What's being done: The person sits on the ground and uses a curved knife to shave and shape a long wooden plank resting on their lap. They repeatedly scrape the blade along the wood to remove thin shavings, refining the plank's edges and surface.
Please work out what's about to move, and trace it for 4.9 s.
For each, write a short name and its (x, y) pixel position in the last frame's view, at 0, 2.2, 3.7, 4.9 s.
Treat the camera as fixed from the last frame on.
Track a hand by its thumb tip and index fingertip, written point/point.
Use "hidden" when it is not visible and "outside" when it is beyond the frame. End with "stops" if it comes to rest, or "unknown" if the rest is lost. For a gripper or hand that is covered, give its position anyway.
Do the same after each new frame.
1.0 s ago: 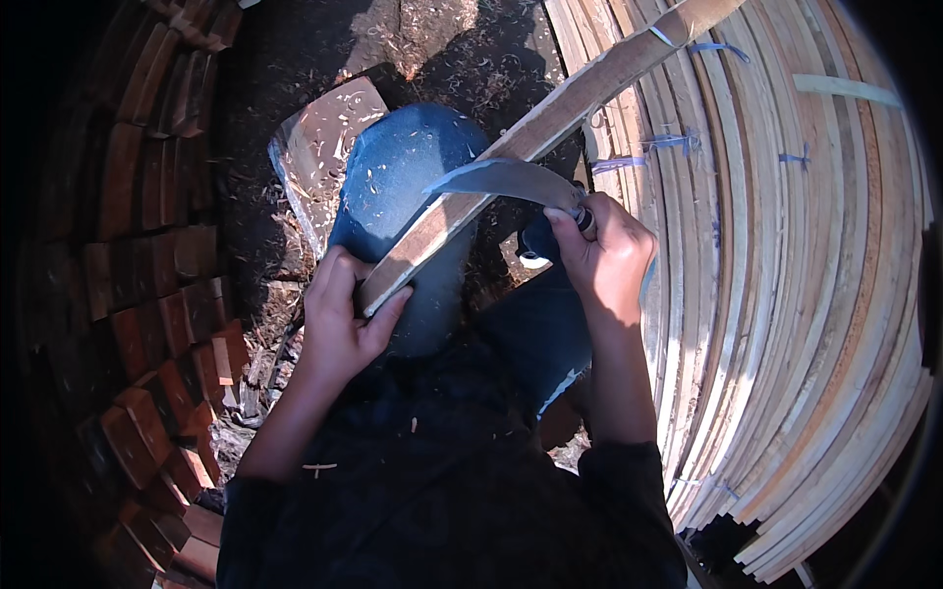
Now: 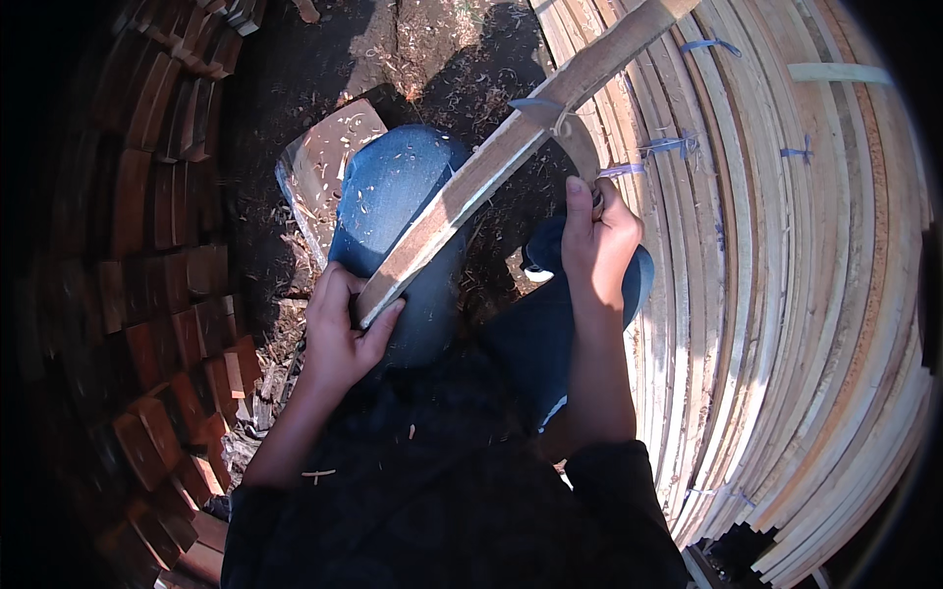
long tapered wooden plank: (505, 150) (510, 143) (517, 149) (562, 153)
curved knife: (581, 147) (599, 170) (608, 159) (620, 154)
right hand: (558, 177)/(580, 198) (605, 208)/(587, 235) (626, 193)/(614, 228) (632, 188)/(627, 225)

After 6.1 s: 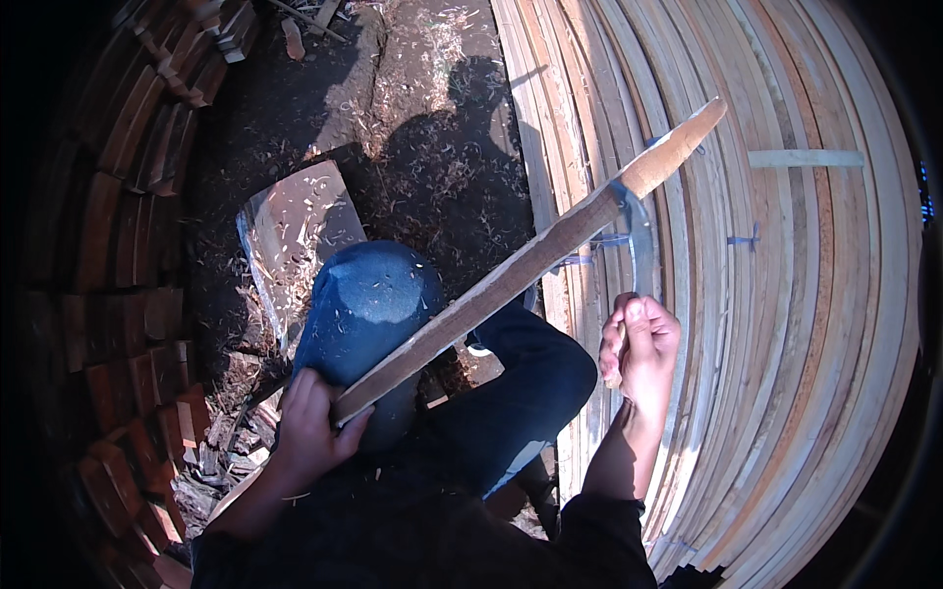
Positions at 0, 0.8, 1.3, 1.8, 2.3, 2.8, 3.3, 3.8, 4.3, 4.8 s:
long tapered wooden plank: (522, 269) (522, 264) (522, 266) (525, 274) (520, 261) (520, 264) (526, 269) (525, 257) (521, 244) (520, 249)
curved knife: (642, 265) (702, 256) (567, 308) (762, 301) (591, 295) (595, 296) (746, 265) (744, 230) (576, 283) (567, 289)
right hand: (627, 309)/(609, 329) (677, 291)/(653, 309) (581, 340)/(572, 366) (748, 317)/(724, 322) (603, 328)/(596, 351) (606, 332)/(600, 356) (739, 284)/(712, 295) (732, 244)/(704, 256) (599, 305)/(590, 323) (608, 302)/(597, 318)

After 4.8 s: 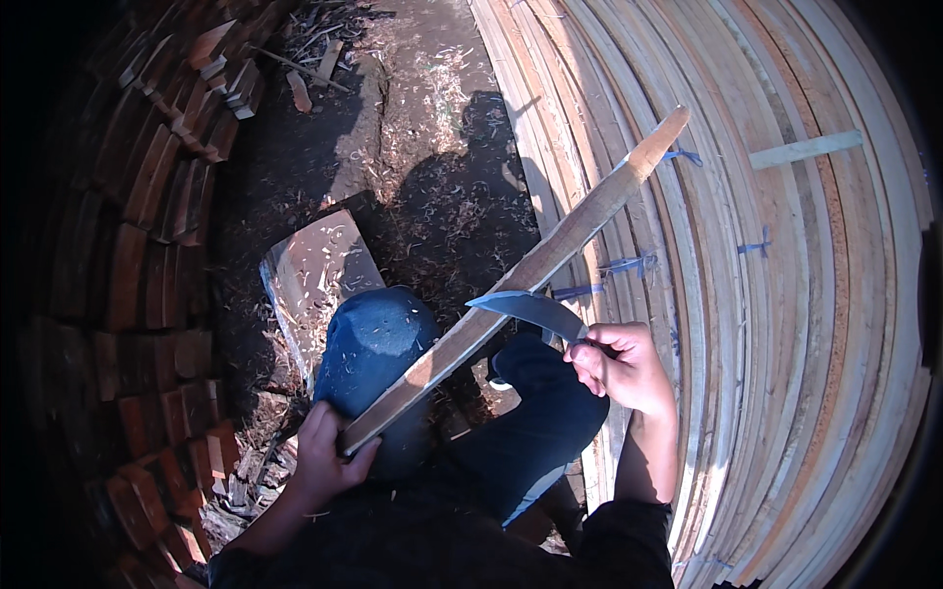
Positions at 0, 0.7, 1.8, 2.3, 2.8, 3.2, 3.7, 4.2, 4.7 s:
long tapered wooden plank: (519, 286) (512, 281) (501, 310) (494, 310) (451, 293) (450, 297) (461, 306) (476, 298) (484, 308)
curved knife: (560, 321) (566, 322) (571, 382) (529, 404) (547, 320) (518, 326) (540, 324) (593, 295) (620, 294)
left hand: (376, 442)/(345, 430) (374, 442)/(342, 431) (387, 439)/(358, 428) (370, 445)/(350, 431) (354, 432)/(329, 428) (356, 430)/(331, 425) (355, 437)/(327, 431) (357, 440)/(332, 431) (364, 444)/(337, 435)
right hand: (600, 330)/(591, 346) (593, 337)/(587, 359) (540, 437)/(530, 393) (513, 449)/(532, 415) (552, 373)/(564, 339) (544, 376)/(548, 336) (572, 366)/(578, 327) (586, 356)/(595, 313) (593, 358)/(598, 318)

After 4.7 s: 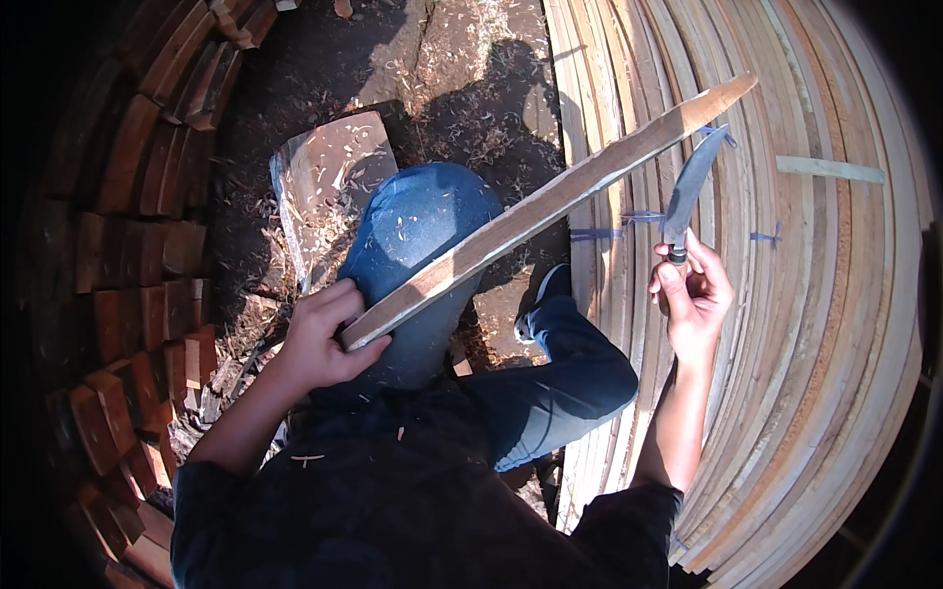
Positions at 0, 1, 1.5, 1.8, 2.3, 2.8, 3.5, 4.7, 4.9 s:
curved knife: (678, 218) (685, 213) (595, 238) (569, 264) (658, 217) (685, 218) (584, 249) (628, 219) (579, 247)
right hand: (643, 276)/(654, 236) (635, 276)/(643, 236) (609, 287)/(612, 249) (595, 313)/(586, 271) (641, 280)/(651, 237) (637, 284)/(643, 244) (596, 294)/(603, 249) (609, 280)/(608, 249) (609, 283)/(604, 254)

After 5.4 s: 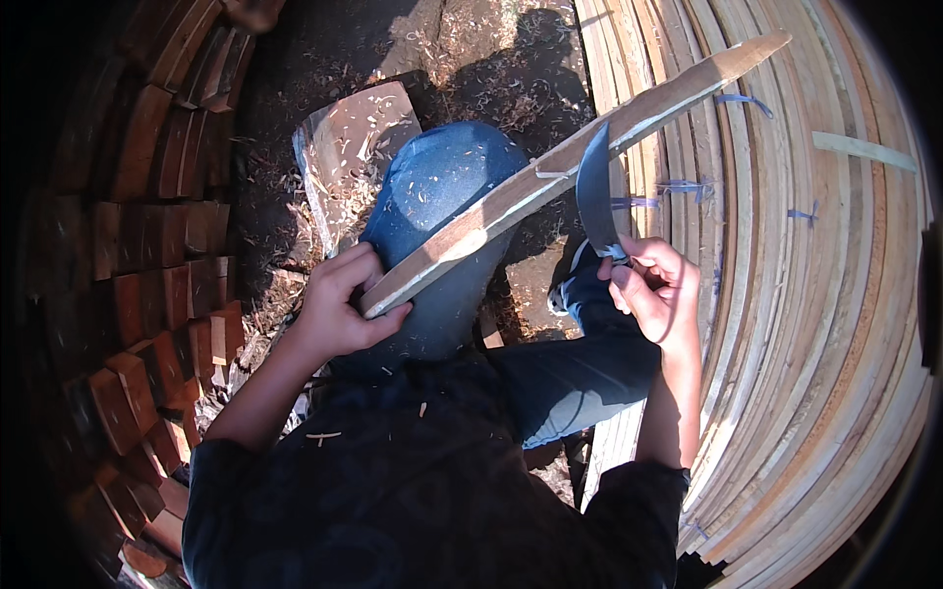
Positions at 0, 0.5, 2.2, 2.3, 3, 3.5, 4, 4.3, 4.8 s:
curved knife: (597, 221) (638, 196) (600, 201) (599, 201) (581, 212) (590, 216) (590, 212) (629, 190) (618, 220)
right hand: (617, 263)/(616, 231) (647, 245)/(646, 210) (619, 246)/(619, 209) (616, 250)/(615, 212) (599, 263)/(598, 225) (601, 267)/(601, 231) (609, 262)/(614, 214) (617, 246)/(625, 201) (622, 269)/(627, 227)

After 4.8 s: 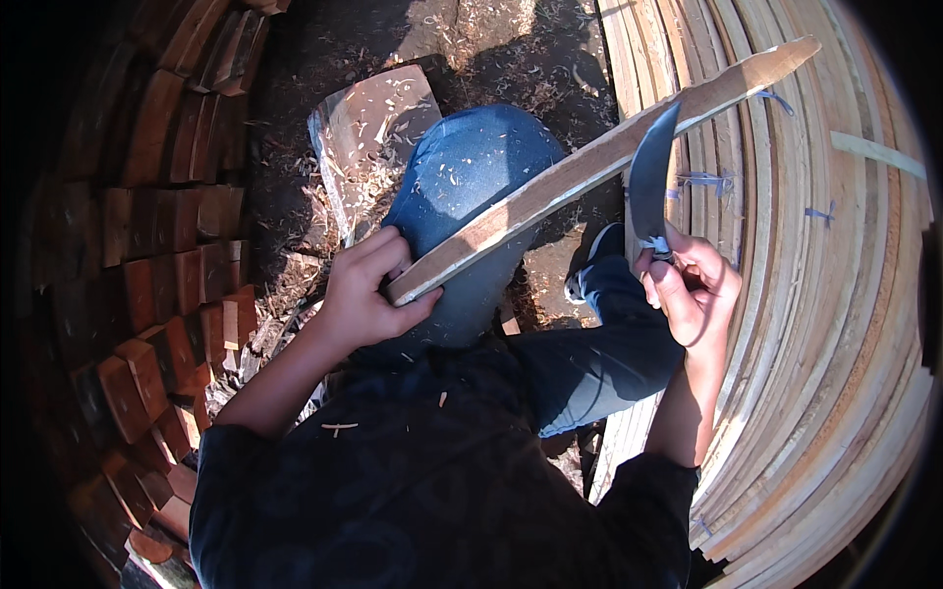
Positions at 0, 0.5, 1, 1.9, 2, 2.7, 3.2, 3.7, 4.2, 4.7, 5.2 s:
long tapered wooden plank: (592, 163) (593, 168) (591, 167) (592, 170) (588, 167) (589, 171) (584, 175) (549, 167) (556, 181) (596, 180) (596, 172)
curved knife: (648, 214) (611, 222) (651, 199) (572, 212) (570, 209) (544, 242) (484, 298) (583, 216) (579, 254) (528, 276) (541, 262)
left hand: (429, 294)/(393, 282) (430, 294)/(394, 282) (430, 295)/(392, 282) (431, 291)/(394, 279) (431, 292)/(394, 281) (434, 291)/(398, 278) (436, 289)/(403, 277) (405, 318)/(375, 281) (374, 335)/(348, 322) (424, 317)/(400, 301) (428, 307)/(402, 288)
right hand: (650, 263)/(657, 221) (618, 271)/(624, 228) (633, 258)/(644, 215) (580, 265)/(581, 225) (583, 270)/(575, 228) (565, 287)/(563, 250) (525, 322)/(506, 296) (580, 261)/(593, 218) (557, 311)/(581, 263) (526, 315)/(549, 286) (527, 294)/(534, 289)

